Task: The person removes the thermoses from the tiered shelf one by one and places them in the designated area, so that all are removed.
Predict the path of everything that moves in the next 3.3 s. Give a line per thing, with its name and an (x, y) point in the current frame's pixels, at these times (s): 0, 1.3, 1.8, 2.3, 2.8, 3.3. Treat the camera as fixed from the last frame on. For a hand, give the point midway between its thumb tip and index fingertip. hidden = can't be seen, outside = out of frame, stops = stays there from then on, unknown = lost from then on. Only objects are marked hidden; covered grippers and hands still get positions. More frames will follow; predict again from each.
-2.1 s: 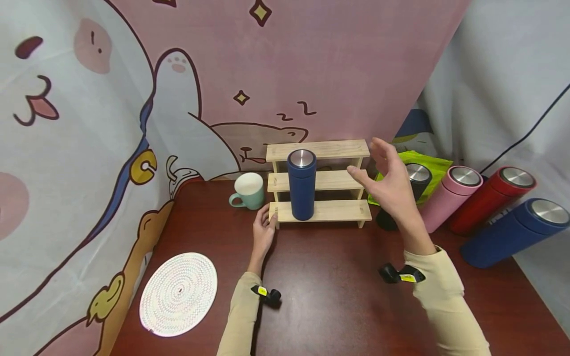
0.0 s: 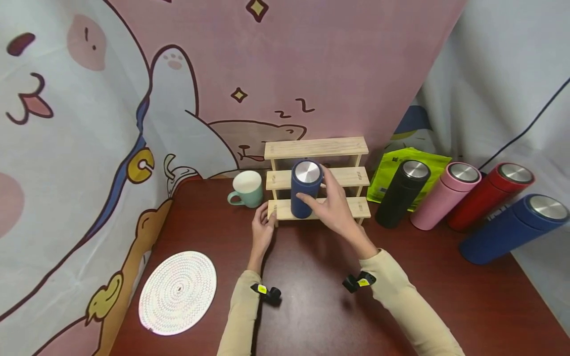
dark blue thermos: (305, 190) (358, 208) (386, 212) (421, 216) (453, 220) (462, 221)
right hand: (310, 179) (369, 200) (400, 203) (442, 205) (474, 208) (482, 208)

